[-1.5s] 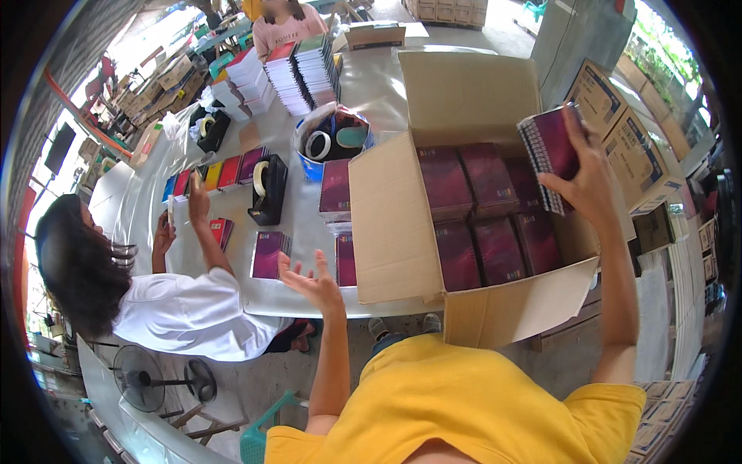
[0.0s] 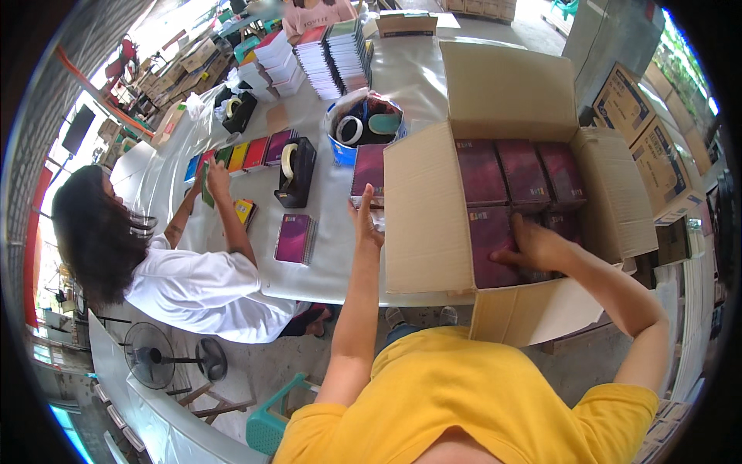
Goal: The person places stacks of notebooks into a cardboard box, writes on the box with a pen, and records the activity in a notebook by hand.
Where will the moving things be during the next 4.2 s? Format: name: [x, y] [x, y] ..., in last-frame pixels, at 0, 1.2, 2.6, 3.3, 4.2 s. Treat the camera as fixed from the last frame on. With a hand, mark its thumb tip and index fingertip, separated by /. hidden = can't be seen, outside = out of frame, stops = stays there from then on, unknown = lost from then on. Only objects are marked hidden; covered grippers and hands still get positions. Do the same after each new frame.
wrapped stack of maroon notebooks: [530, 241] hidden [545, 238] stops
wrapped stack of maroon notebooks: [369, 175] [343, 202] [607, 196] [576, 233] hidden
wrapped stack of maroon notebooks: [381, 196] [381, 196] [381, 196] [381, 196] [394, 169]
left hand: [369, 186]/[358, 191] [296, 255]/[335, 197] [496, 276]/[456, 183] [401, 203]/[368, 208] [385, 222]/[303, 164]
right hand: [497, 258]/[518, 220] [555, 203]/[498, 129] [603, 215]/[633, 148] [567, 256]/[582, 228] [448, 195]/[458, 95]

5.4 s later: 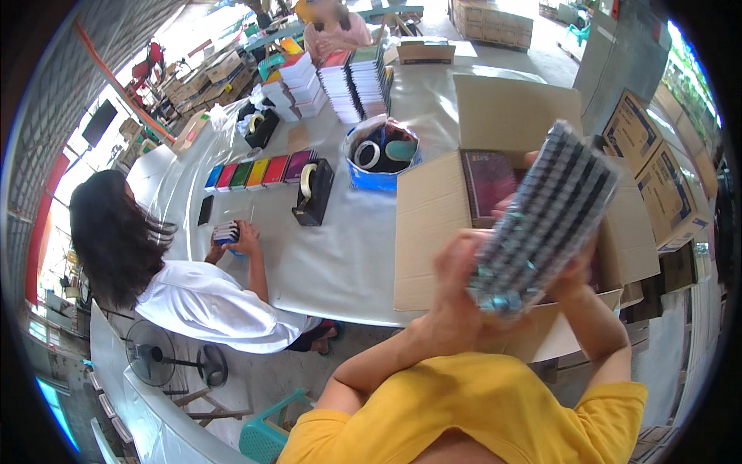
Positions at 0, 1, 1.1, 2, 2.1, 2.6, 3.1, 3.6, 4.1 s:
wrapped stack of maroon notebooks: [543, 220] [545, 191] [538, 188] [550, 186] stops
blue and pink pen: hidden hidden hidden hidden hidden hidden [543, 165] [538, 160] [536, 150]
left hand: [522, 316]/[463, 229] [517, 230]/[547, 185] [514, 230]/[542, 185] unknown
right hand: [574, 240]/[570, 146] [575, 243]/[579, 192] [639, 346]/[642, 281] [661, 262]/[657, 256] [649, 250]/[643, 245] [597, 207]/[595, 205] [552, 171]/[552, 167] [539, 163]/[543, 157] [540, 155]/[536, 152]

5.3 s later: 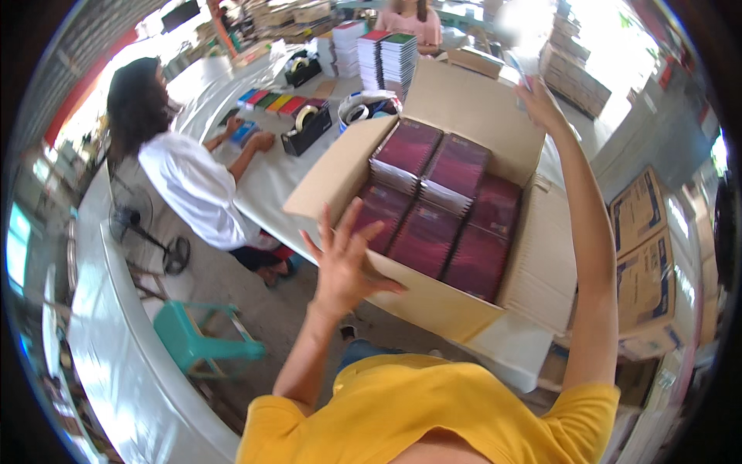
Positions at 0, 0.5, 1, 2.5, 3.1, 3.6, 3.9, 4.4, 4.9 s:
blue and pink pen: [521, 73] [491, 195] [408, 136] [409, 123] [476, 99] [418, 125] [396, 113] [480, 57] [426, 147]
small pink and grey stamp: hidden [489, 223] [405, 152] [398, 144] [385, 156] [368, 171] [373, 171] [380, 179] [380, 186]
left hand: [398, 290]/[382, 222] [350, 116]/[373, 110] [401, 144]/[420, 149] [385, 139]/[411, 140] [379, 131]/[399, 151] [394, 138]/[407, 153] [391, 137]/[397, 153] [403, 152]/[406, 168] [404, 166]/[413, 173]
right hand: [514, 79]/[521, 80] [480, 203]/[493, 196] [406, 153]/[412, 127] [400, 134]/[401, 121] [484, 74]/[444, 97] [405, 110]/[414, 104] [414, 88]/[413, 93] [465, 67]/[472, 80] [437, 153]/[451, 147]

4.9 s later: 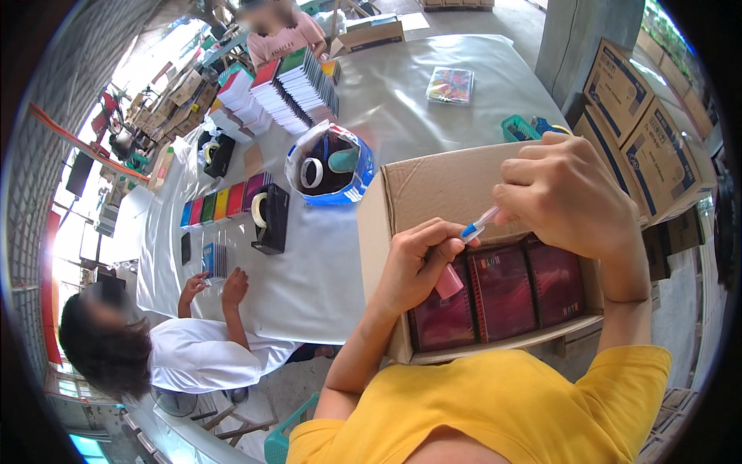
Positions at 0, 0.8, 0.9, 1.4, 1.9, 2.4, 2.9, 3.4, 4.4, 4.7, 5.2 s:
blue and pink pen: [489, 217] [530, 77] [509, 94] [442, 116] [432, 122] [445, 116] [436, 119] [438, 118] [444, 126] [443, 125] [452, 123]
left hand: [459, 240]/[471, 239] [465, 236]/[465, 213] [467, 239]/[468, 215] [463, 240]/[463, 222] stops
right hand: [507, 218]/[524, 204] [480, 102]/[479, 89] [452, 99]/[454, 105] [393, 140]/[420, 139] [401, 141]/[426, 139] [412, 137]/[430, 136] [407, 141]/[427, 137] [409, 140]/[429, 137] [417, 148]/[436, 144] [418, 147]/[437, 143] [423, 147]/[443, 143]

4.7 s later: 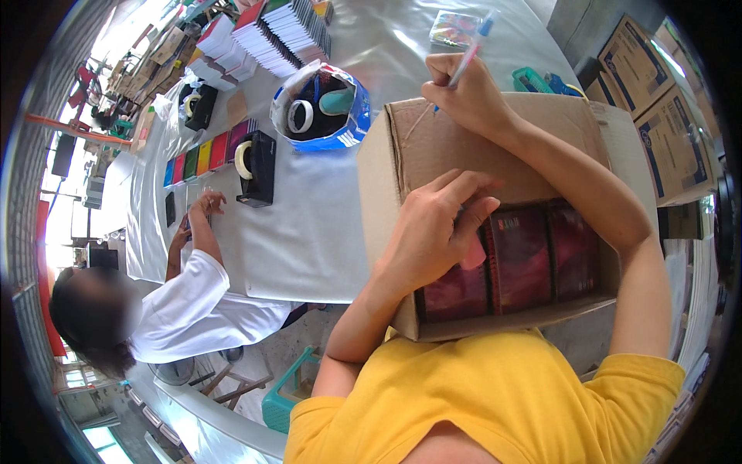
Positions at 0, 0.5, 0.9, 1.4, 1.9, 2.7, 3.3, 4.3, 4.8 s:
blue and pink pen: [464, 63] [475, 61] [471, 63] [472, 62] [476, 118] [587, 96] [646, 157] [634, 176] [650, 181]
small pink and grey stamp: [472, 254] [471, 253] [471, 254] [469, 253] [466, 170] [579, 106] [556, 100] stops
spiral notebook with red floral cover: hidden hidden hidden hidden hidden [586, 182] [582, 187] [594, 210] [595, 205]
left hand: [489, 201]/[490, 181] [490, 202]/[492, 182] [490, 203]/[492, 183] [484, 202]/[486, 182] [504, 217]/[425, 94] [601, 254]/[597, 194] [599, 197]/[584, 176] [607, 222]/[604, 196] [596, 210]/[599, 179]
right hand: [431, 84]/[455, 81] [438, 85]/[462, 83] [440, 88]/[463, 84] [438, 89]/[459, 86] [492, 162]/[465, 168] [583, 108]/[577, 107] [645, 150]/[626, 153] [628, 167]/[621, 178] [649, 171]/[637, 176]

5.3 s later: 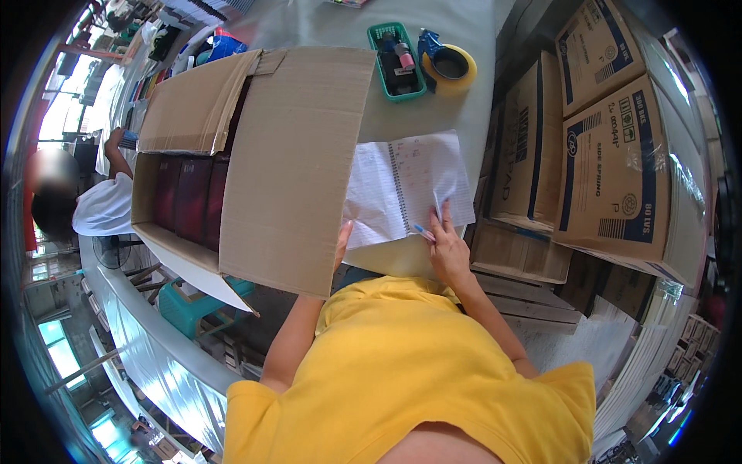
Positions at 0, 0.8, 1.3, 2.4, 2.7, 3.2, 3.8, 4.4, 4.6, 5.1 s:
blue and pink pen: [427, 235] [409, 176] [482, 173] [424, 216] [410, 223] [431, 196] [401, 231] [379, 155] [386, 155] hidden
spiral notebook with red floral cover: [400, 191] [399, 188] [409, 196] [396, 224] [397, 199] [418, 192] [390, 202] [409, 216] stops
left hand: [343, 229]/[326, 206] [394, 179]/[393, 177] [359, 194]/[352, 163] [361, 185]/[353, 153] [385, 189]/[379, 150] [410, 177]/[399, 137] [351, 173]/[345, 161] [356, 197]/[350, 190] [357, 196]/[352, 188] [354, 179]/[350, 179]
right hand: [427, 239]/[422, 210] [390, 203]/[415, 159] [463, 191]/[462, 182] [430, 226]/[423, 209] [409, 235]/[414, 209] [435, 210]/[429, 183] [406, 243]/[399, 214] [363, 172]/[362, 165] [362, 168]/[359, 164] [365, 149]/[364, 145]

